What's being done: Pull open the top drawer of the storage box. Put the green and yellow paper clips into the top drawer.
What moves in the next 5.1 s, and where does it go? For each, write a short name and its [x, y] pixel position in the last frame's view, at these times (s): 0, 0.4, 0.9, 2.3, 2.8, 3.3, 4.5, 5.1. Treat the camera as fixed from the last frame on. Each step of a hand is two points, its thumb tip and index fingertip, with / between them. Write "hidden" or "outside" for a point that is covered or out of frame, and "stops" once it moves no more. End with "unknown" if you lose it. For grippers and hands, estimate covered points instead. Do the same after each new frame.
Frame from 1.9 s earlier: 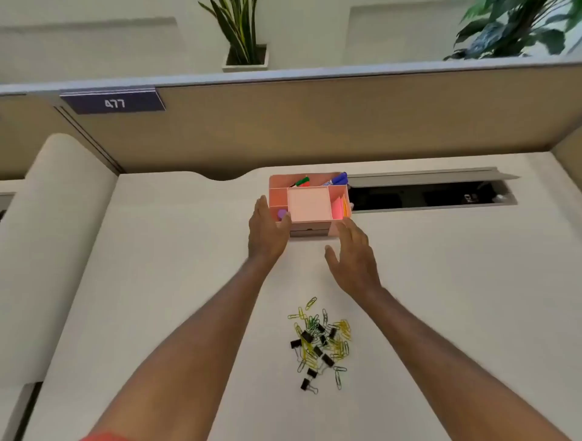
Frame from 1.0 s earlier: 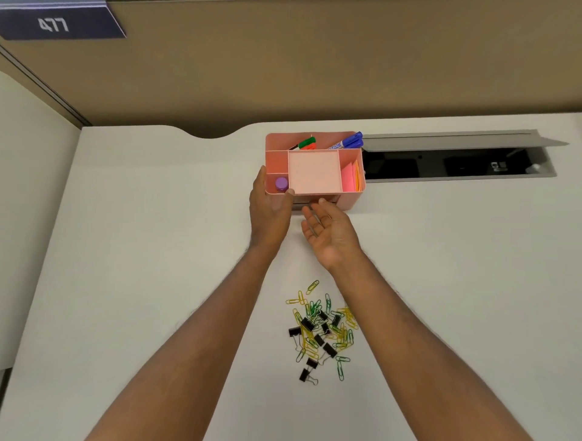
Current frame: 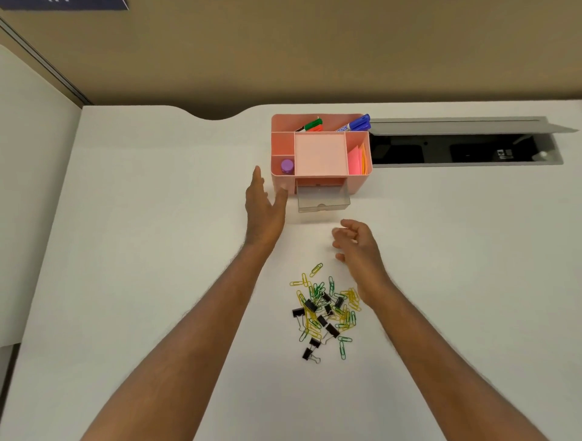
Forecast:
few green and yellow paper clips: hidden hidden [328, 284] [323, 199] [323, 199] [323, 199] [323, 199] hidden
yellow paper clip: hidden hidden [304, 285] [312, 212] [314, 197] [314, 201] [314, 201] hidden
few yellow paper clips: hidden hidden hidden hidden hidden [351, 297] [362, 264] [320, 197]
yellow paper clip: hidden hidden hidden hidden hidden hidden [303, 292] [298, 252]
left hand: [286, 190]/[266, 174] [288, 289]/[301, 266] [294, 285]/[296, 285] [305, 216]/[306, 219] [308, 198]/[309, 191] [299, 292]/[298, 274] [291, 293]/[298, 293] [294, 254]/[296, 254]
right hand: [336, 234]/[337, 226] [341, 295]/[319, 258] [334, 290]/[334, 284] [346, 211]/[340, 199] [344, 218]/[335, 205] [358, 299]/[356, 279] [365, 269]/[362, 268] [336, 191]/[326, 188]

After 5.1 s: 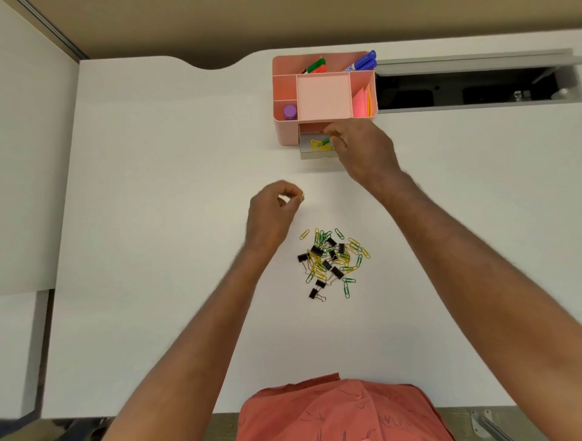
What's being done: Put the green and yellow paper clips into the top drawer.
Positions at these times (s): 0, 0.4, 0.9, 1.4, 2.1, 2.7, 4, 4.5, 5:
yellow paper clip: [302, 196] [323, 132] hidden hidden hidden hidden hidden hidden hidden
few green and yellow paper clips: hidden hidden [357, 248] [358, 252] [358, 231] [323, 141] hidden hidden hidden
left hand: [298, 198]/[300, 198] [316, 134]/[322, 128] [304, 217]/[304, 207] [317, 233]/[310, 222] [302, 229]/[311, 226] [291, 173]/[300, 164] [323, 236]/[312, 229] [309, 228]/[316, 224] [318, 239]/[318, 235]
right hand: [339, 133]/[329, 132] [373, 191]/[364, 187] [358, 275]/[359, 240] [360, 258]/[355, 250] [362, 232]/[360, 229] [338, 131]/[327, 131] [346, 264]/[348, 250] [351, 265]/[349, 253] [366, 265]/[359, 259]

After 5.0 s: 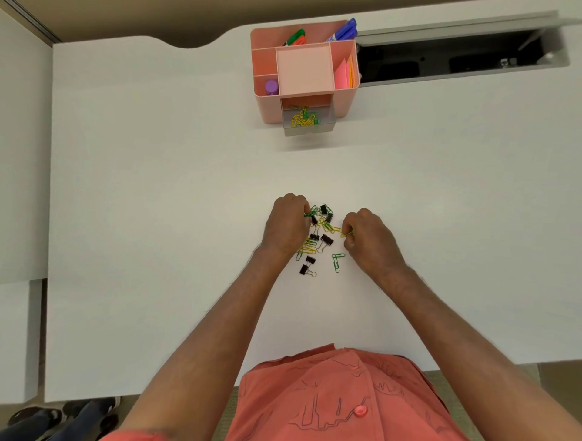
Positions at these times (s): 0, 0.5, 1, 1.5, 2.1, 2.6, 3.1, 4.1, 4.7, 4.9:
few yellow paper clips: [345, 233] [348, 232] [337, 168] [309, 112] hidden hidden hidden hidden hidden hidden
few green paper clips: [311, 213] [310, 205] [301, 187] [291, 130] [307, 112] hidden hidden hidden hidden hidden
few green paper clips: hidden hidden [310, 207] [310, 207] [310, 207] [314, 208] [316, 211] [304, 112] hidden hidden
few green and yellow paper clips: hidden hidden hidden [346, 231] [346, 231] [346, 231] [336, 228] [337, 150] [305, 109] hidden
left hand: [306, 216]/[306, 212] [306, 208]/[306, 204] [295, 189]/[292, 185] [285, 132]/[282, 129] [297, 123]/[300, 118] [309, 206]/[308, 203] [313, 212]/[310, 209] [296, 111]/[298, 106] [287, 155]/[289, 149] [288, 190]/[292, 184]
right hand: [355, 238]/[347, 234] [355, 234]/[350, 230] [340, 168]/[341, 159] [323, 101]/[312, 98] [365, 188]/[357, 180] [343, 239]/[346, 225] [334, 231]/[336, 223] [342, 147]/[343, 139] [320, 101]/[313, 98] [332, 112]/[323, 106]

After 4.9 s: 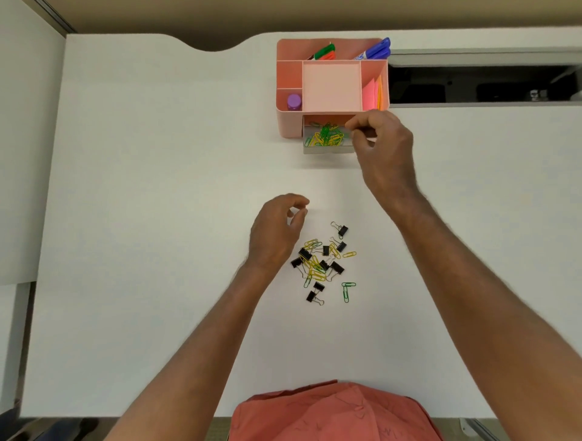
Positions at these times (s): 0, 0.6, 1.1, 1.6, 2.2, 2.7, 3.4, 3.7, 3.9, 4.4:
black binder clip: [305, 254] [306, 255] [292, 236] [291, 229] stops
black binder clip: [341, 246] [341, 247] [369, 241] hidden hidden [370, 240] stops
few green and yellow paper clips: hidden hidden hidden hidden hidden [359, 256] [352, 278] [356, 275] [357, 276] [353, 269]
left hand: [302, 212]/[307, 206] [312, 259]/[309, 243] [295, 243]/[296, 231] [310, 253]/[306, 236] [307, 248]/[309, 250] [305, 256]/[311, 250] [311, 270]/[315, 272] [313, 267]/[315, 271] [312, 266]/[316, 270] [311, 236]/[313, 240]
right hand: [359, 136]/[350, 129] [351, 263]/[338, 240] [371, 252]/[368, 240] [339, 238]/[342, 224] [344, 239]/[342, 237] [369, 263]/[361, 252] [348, 289]/[350, 263] [355, 278]/[354, 271] [360, 278]/[358, 275] [361, 269]/[354, 267]

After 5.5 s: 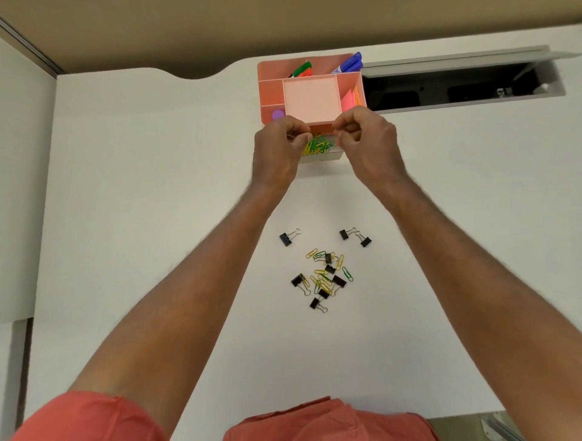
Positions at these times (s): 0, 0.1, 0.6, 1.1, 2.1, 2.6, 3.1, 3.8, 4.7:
few green and yellow paper clips: hidden hidden [347, 274] [344, 270] [353, 283] [356, 283] [338, 266] [333, 262] [355, 254]
left hand: [306, 136]/[307, 134] [304, 148]/[307, 146] [317, 274]/[311, 251] [319, 264]/[317, 260] [317, 291]/[318, 274] [305, 283]/[310, 268] [307, 275]/[303, 258] [314, 268]/[317, 249] [294, 265]/[300, 259]
right hand: [343, 132]/[337, 125] [348, 151]/[343, 144] [352, 287]/[341, 257] [347, 275]/[347, 269] [357, 290]/[354, 281] [364, 286]/[360, 281] [348, 266]/[337, 248] [340, 269]/[337, 260] [359, 260]/[353, 255]

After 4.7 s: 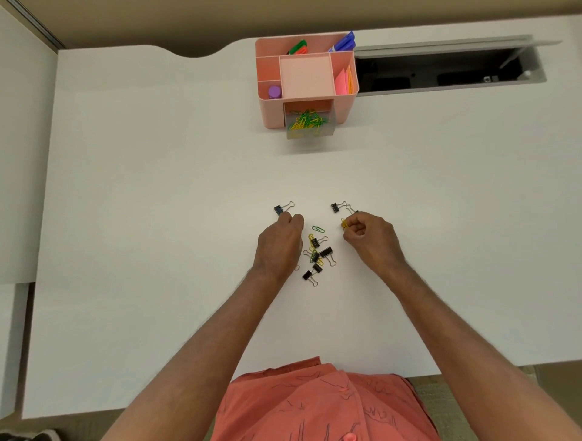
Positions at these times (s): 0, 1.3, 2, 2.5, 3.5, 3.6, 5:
black binder clip: [326, 253] [326, 253] [326, 253] [326, 253] [326, 253] [327, 252] [343, 243]
few yellow paper clips: hidden [312, 238] [312, 238] [312, 238] [316, 238] [318, 238] [324, 204]
left hand: [288, 235]/[293, 229] [302, 108]/[304, 103] [294, 242]/[287, 234] [290, 244]/[290, 249] [312, 238]/[315, 231] [312, 237]/[314, 234] [317, 204]/[322, 199]
right hand: [349, 229]/[343, 225] [351, 162]/[342, 158] [327, 230]/[326, 222] [331, 231]/[330, 227] [334, 252]/[331, 241] [328, 260]/[326, 247] [335, 249]/[330, 237]

